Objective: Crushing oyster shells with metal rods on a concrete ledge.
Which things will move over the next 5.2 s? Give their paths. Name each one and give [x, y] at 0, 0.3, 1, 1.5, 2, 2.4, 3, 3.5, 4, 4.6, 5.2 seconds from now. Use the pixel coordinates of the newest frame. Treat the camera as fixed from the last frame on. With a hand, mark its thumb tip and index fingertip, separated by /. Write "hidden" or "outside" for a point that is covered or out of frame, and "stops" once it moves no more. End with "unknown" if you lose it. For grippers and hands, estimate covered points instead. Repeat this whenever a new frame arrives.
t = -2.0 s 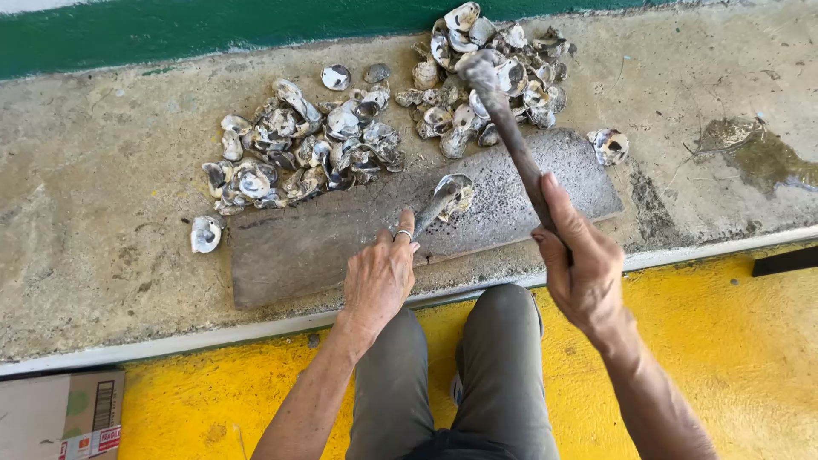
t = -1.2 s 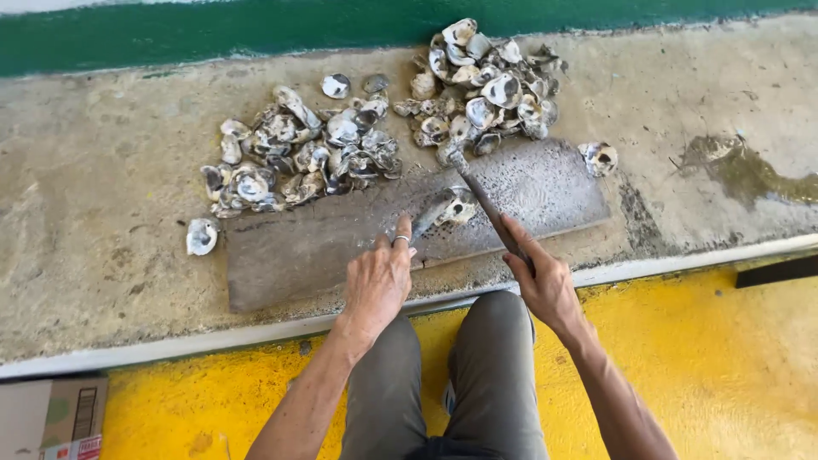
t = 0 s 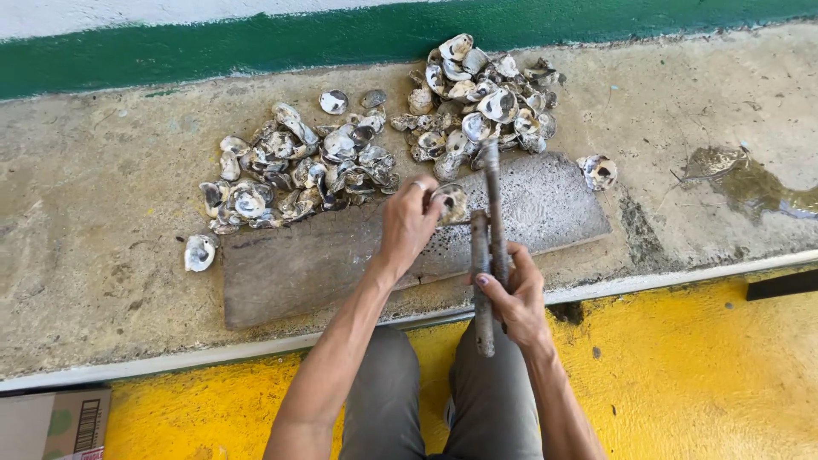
long metal rod with flared head: [496, 217] [506, 220] [488, 226] [487, 228] [492, 230] [468, 188] [472, 186] [488, 189] [463, 191] [473, 252] [481, 257]
short gray rod with spike: [482, 284] [487, 289] [479, 291] [478, 295] [482, 295] [473, 256] [475, 246] [491, 258] [451, 250] [391, 240] [405, 248]
large yellowish oyster shell: [449, 203] [424, 214] [432, 189] [478, 46] stops
small white oyster shell: hidden hidden hidden hidden hidden [375, 167] [385, 166] [434, 219] stops
left hand: [440, 199]/[436, 198] [416, 212]/[407, 210] [420, 171]/[419, 169] [455, 418]/[459, 411] [469, 410]/[461, 417] [465, 357]/[457, 350] [384, 160]/[385, 159] [426, 211]/[427, 208] [458, 287]/[441, 243] [372, 269]/[374, 248] [391, 277]/[387, 252]
right hand: [478, 277]/[489, 254] [487, 280]/[499, 256] [472, 276]/[487, 253] [473, 284]/[487, 257] [478, 282]/[492, 259] [464, 240]/[485, 209] [464, 235]/[487, 206] [479, 250]/[507, 219] [473, 245]/[484, 223] [501, 292]/[498, 257] [506, 299]/[505, 264]

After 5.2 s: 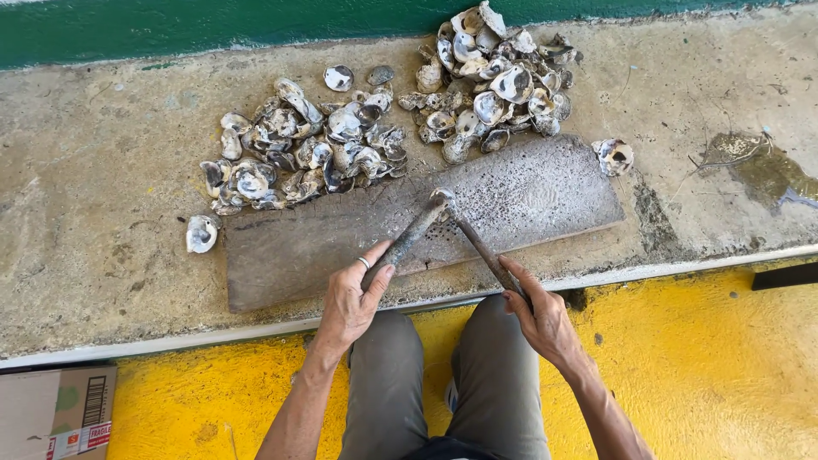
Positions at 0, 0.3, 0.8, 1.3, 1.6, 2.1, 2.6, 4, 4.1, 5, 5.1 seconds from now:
long metal rod with flared head: [483, 249] [490, 242] [467, 226] [476, 242] [477, 234] [566, 187] [546, 181] [511, 178] [477, 206] [478, 221] [482, 193]
left hand: [390, 269]/[386, 242] [396, 271]/[392, 241] [407, 276]/[399, 241] stops
right hand: [507, 293]/[508, 258] [511, 292]/[513, 254] [495, 276]/[489, 235] [496, 286]/[498, 243] [500, 278]/[499, 238] [563, 270]/[581, 236] [552, 262]/[563, 221] [536, 262]/[545, 217] [515, 263]/[519, 231] [503, 264]/[499, 223] [516, 265]/[515, 222]

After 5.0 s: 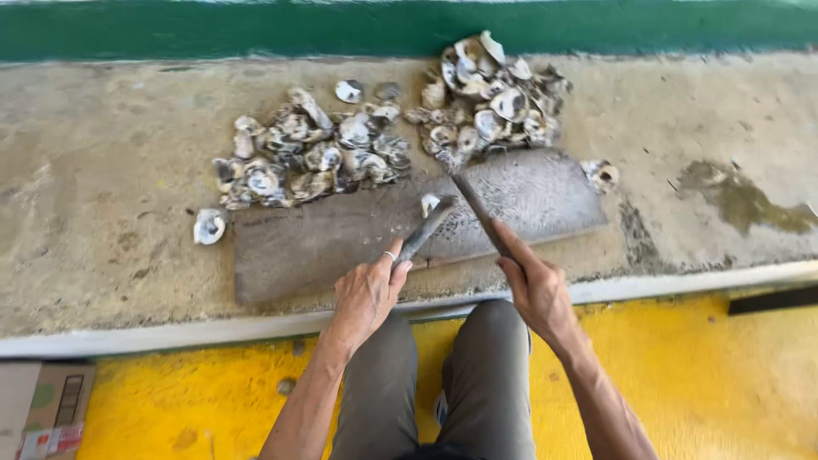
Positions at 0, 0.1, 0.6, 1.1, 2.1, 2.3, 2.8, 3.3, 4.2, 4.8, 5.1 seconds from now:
long metal rod with flared head: [479, 211] [485, 184] [460, 207] [488, 178] [459, 213] [487, 191] [478, 190] [462, 202] [444, 206] [433, 217] [454, 205]
short gray rod with spike: [422, 234] [419, 228] [416, 230] [420, 228] [417, 234] [417, 230] [416, 231] [418, 229] [449, 273] [444, 276] [457, 274]
left hand: [407, 260]/[399, 233] [408, 260]/[400, 233] [408, 262]/[398, 234] [407, 262]/[398, 234] [407, 262]/[397, 236] [407, 262]/[395, 236] [406, 262]/[394, 235] [409, 264]/[396, 237] [428, 214]/[410, 191] [425, 220]/[413, 202] [422, 215]/[408, 202]
right hand: [501, 252]/[499, 212] [514, 251]/[515, 210] [493, 255]/[487, 217] [521, 241]/[527, 205] [485, 259]/[486, 221] [509, 260]/[510, 222] [507, 257]/[507, 215] [474, 257]/[481, 228] [442, 263]/[463, 225] [434, 269]/[452, 230] [452, 271]/[474, 229]

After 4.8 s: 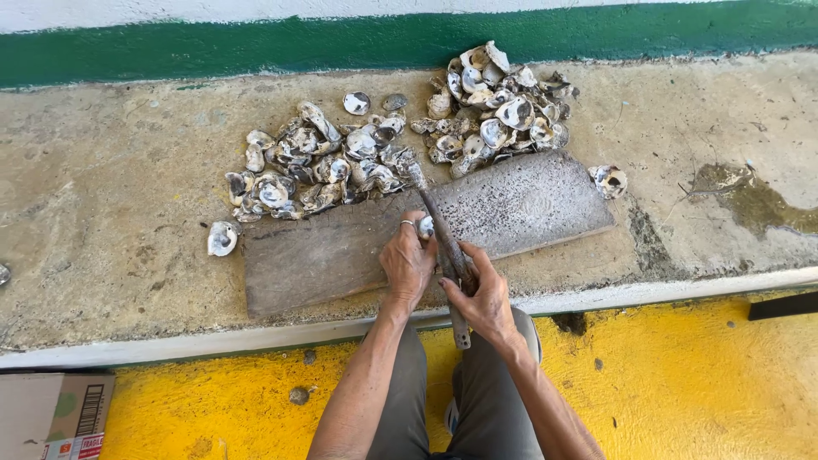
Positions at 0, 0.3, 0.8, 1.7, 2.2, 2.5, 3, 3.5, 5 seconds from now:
long metal rod with flared head: [441, 230] [461, 219] [493, 193] [494, 186] [498, 184] [498, 186] [491, 188] [493, 187] [509, 190]
short gray rod with spike: [454, 289] [466, 287] [500, 250] [499, 249] [501, 247] [502, 248] [496, 249] [498, 247] [441, 237]
jagged gray oyster shell: hidden hidden hidden [400, 164] [408, 165] [361, 178] [255, 224] [197, 258] [197, 258]
left hand: [434, 233]/[422, 216] [431, 229]/[416, 216] [419, 225]/[409, 214] [409, 176]/[399, 178] [398, 163]/[402, 158] [350, 184]/[354, 179] [249, 241]/[256, 224] [391, 191]/[393, 197] [432, 278]/[430, 258]
right hand: [443, 282]/[460, 242] [461, 283]/[481, 241] [493, 235]/[506, 204] [493, 232]/[507, 202] [495, 231]/[509, 201] [494, 231]/[509, 202] [489, 233]/[503, 205] [490, 231]/[505, 201] [515, 238]/[513, 219]

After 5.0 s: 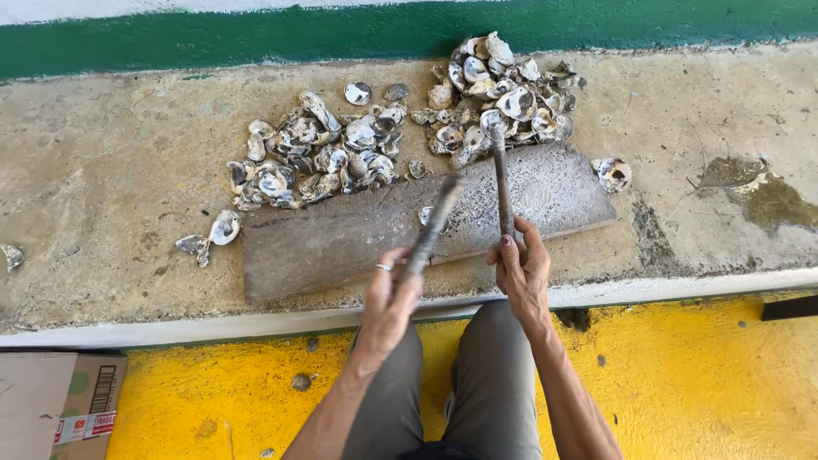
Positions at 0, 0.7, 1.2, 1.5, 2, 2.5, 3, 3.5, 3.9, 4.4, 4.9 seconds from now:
long metal rod with flared head: [502, 189] [481, 210] [483, 207] [478, 212] [447, 214] [452, 213] [471, 191] [459, 191] [451, 215] [454, 193] [437, 202]
short gray rod with spike: [429, 235] [393, 236] [390, 240] [394, 238] stops
left hand: [418, 277]/[418, 257] [379, 264]/[373, 242] [378, 266]/[369, 245] [384, 267]/[374, 244] [389, 263]/[377, 239] [388, 264]/[376, 241] [393, 269]/[382, 245] stops
right hand: [506, 239]/[506, 219] [493, 249]/[496, 230] [494, 247]/[496, 229] [492, 253]/[496, 230] [476, 265]/[472, 229] [478, 260]/[474, 221] [496, 259]/[495, 220] [486, 259]/[484, 218] [477, 267]/[471, 230] [488, 256]/[489, 221] [472, 251]/[473, 218]

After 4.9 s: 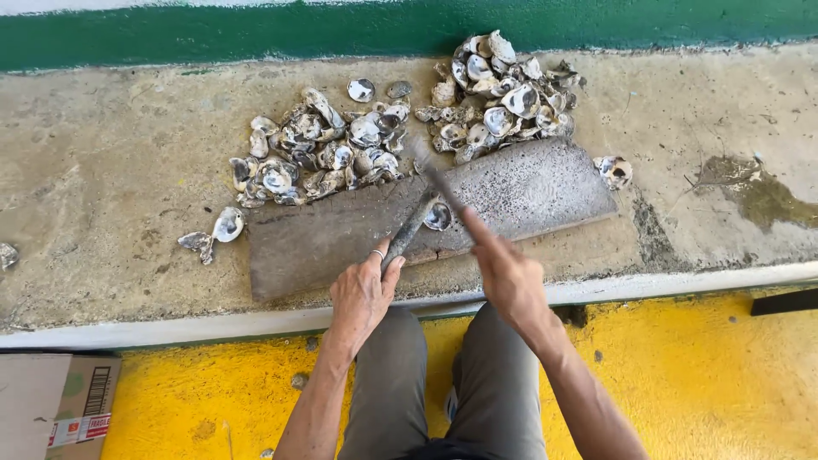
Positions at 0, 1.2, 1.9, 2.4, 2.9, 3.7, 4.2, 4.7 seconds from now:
long metal rod with flared head: [447, 194] [454, 190] [486, 173] [482, 173] [468, 203] [417, 215] [441, 215] [474, 208]
short gray rod with spike: [406, 233] [406, 232] [406, 230] [405, 231] [406, 237] [436, 268] [445, 278] [466, 273]
small round gray-white oyster shell: [437, 217] [437, 217] [437, 217] [437, 217] [437, 217] [437, 217] [414, 226] [402, 221]
left hand: [400, 261]/[388, 241] [400, 262]/[391, 243] [401, 261]/[390, 242] [399, 263]/[386, 242] [395, 264]/[400, 257] [430, 299]/[420, 264] [425, 243]/[399, 200] [413, 237]/[400, 208]
right hand: [482, 243]/[484, 209] [486, 247]/[490, 214] [506, 242]/[515, 202] [503, 240]/[510, 201] [481, 245]/[486, 224] [430, 269]/[445, 239] [444, 280]/[452, 248] [467, 274]/[475, 244]

